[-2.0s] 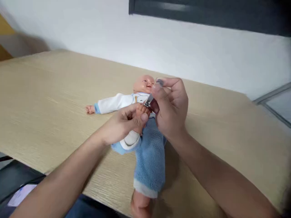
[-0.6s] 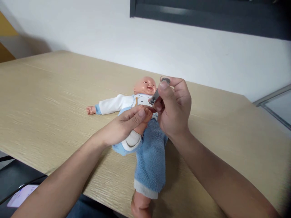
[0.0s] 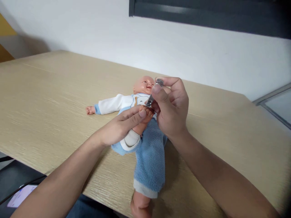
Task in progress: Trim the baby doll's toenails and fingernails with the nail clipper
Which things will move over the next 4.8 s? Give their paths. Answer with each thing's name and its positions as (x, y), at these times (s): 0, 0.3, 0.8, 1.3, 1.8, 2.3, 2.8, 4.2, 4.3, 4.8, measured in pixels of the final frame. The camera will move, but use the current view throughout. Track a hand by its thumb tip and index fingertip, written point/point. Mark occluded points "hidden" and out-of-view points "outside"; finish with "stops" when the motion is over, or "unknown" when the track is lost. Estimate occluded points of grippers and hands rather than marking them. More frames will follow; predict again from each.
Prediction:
left hand: (148, 109)/(151, 120) (149, 109)/(149, 121) (149, 109)/(148, 122) (150, 110)/(148, 122) (149, 110)/(148, 122) (151, 110)/(147, 122) (151, 111)/(148, 124) (151, 110)/(149, 122) (150, 110)/(149, 122) (155, 113)/(149, 125)

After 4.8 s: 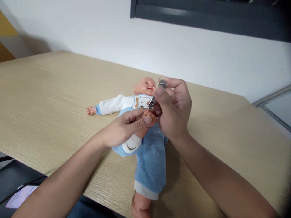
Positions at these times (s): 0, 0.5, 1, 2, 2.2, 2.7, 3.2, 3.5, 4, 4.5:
left hand: (156, 115)/(150, 126) (156, 114)/(148, 127) (156, 114)/(147, 127) (156, 116)/(147, 127) (157, 116)/(145, 128) (158, 119)/(147, 131) (158, 121)/(150, 130) (156, 121)/(150, 130) (157, 120)/(148, 130) (156, 115)/(147, 128)
right hand: (157, 85)/(162, 85) (154, 89)/(160, 85) (154, 89)/(161, 85) (155, 88)/(160, 87) (152, 87)/(159, 87) (151, 88)/(153, 84) (150, 93)/(152, 85) (148, 94)/(152, 86) (151, 90)/(155, 84) (151, 89)/(158, 86)

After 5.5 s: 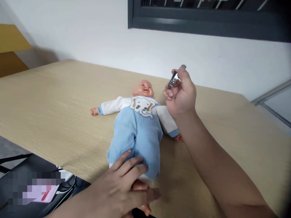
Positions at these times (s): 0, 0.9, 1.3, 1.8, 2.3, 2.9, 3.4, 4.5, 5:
metal nail clipper: (176, 77) (162, 86) (158, 92) (148, 79) (144, 89) stops
baby doll in blue and white outfit: (138, 128) (136, 118) (138, 118) (133, 116) stops
left hand: (143, 202)/(159, 192) (127, 101)/(131, 97) (148, 114)/(138, 98) (128, 93)/(133, 99) (129, 96)/(133, 98) (130, 97)/(135, 99) (131, 97)/(135, 99) (132, 96)/(136, 101) (132, 97)/(137, 101)
right hand: (186, 61)/(175, 74) (157, 88)/(168, 81) (150, 92)/(160, 88) (152, 70)/(149, 68) (144, 89)/(148, 80) (143, 88)/(148, 81) (144, 88)/(148, 85) (146, 91)/(147, 82) (148, 92)/(149, 81)

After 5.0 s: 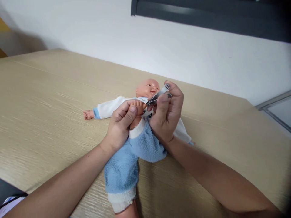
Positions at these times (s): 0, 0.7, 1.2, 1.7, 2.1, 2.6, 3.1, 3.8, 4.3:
metal nail clipper: (158, 96) (158, 95) (158, 94) (158, 94) (159, 92) (156, 90) stops
left hand: (140, 103)/(145, 108) (141, 103)/(144, 109) (142, 103)/(144, 110) (142, 103)/(144, 111) (141, 103)/(142, 107) (143, 107)/(143, 107) (143, 108)/(143, 106) (142, 109)/(142, 107) (145, 110)/(144, 107)
right hand: (162, 98)/(165, 83) (161, 97)/(164, 83) (161, 98)/(164, 82) (160, 98)/(164, 82) (159, 96)/(165, 79) (160, 90)/(160, 76) (161, 88)/(161, 77) (160, 86)/(162, 79) (161, 88)/(156, 75)

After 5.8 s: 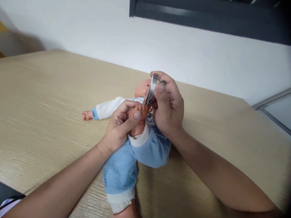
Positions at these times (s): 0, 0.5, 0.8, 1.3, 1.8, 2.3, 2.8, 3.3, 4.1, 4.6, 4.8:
left hand: (142, 110)/(143, 108) (142, 111)/(144, 109) (142, 110)/(144, 109) (141, 111)/(144, 110) (141, 111)/(143, 110) (141, 111)/(142, 110) (143, 111)/(143, 111) (144, 112)/(144, 112) (146, 115)/(146, 113) stops
right hand: (160, 87)/(152, 74) (157, 86)/(151, 74) (156, 87)/(148, 74) (155, 82)/(153, 74) (149, 81)/(155, 80) (151, 81)/(155, 80) (152, 81)/(153, 78) (152, 80)/(149, 77) (156, 81)/(145, 77) (153, 81)/(145, 78) (152, 81)/(145, 77)

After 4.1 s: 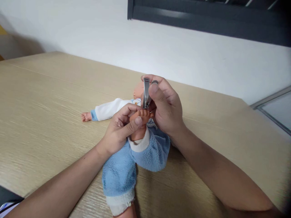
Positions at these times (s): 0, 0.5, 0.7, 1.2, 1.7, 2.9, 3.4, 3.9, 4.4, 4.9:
left hand: (143, 116)/(144, 114) (145, 117)/(145, 115) (145, 117)/(145, 114) (146, 118)/(145, 114) (146, 118)/(145, 115) (149, 117)/(146, 115) (150, 118)/(146, 115) stops
right hand: (153, 82)/(142, 78) (150, 82)/(143, 79) (149, 83)/(142, 78) (149, 85)/(145, 78) (148, 87)/(145, 78) (147, 84)/(139, 79) (146, 86)/(140, 79) (144, 86)/(143, 78) (144, 87)/(143, 80) (142, 86)/(142, 81)

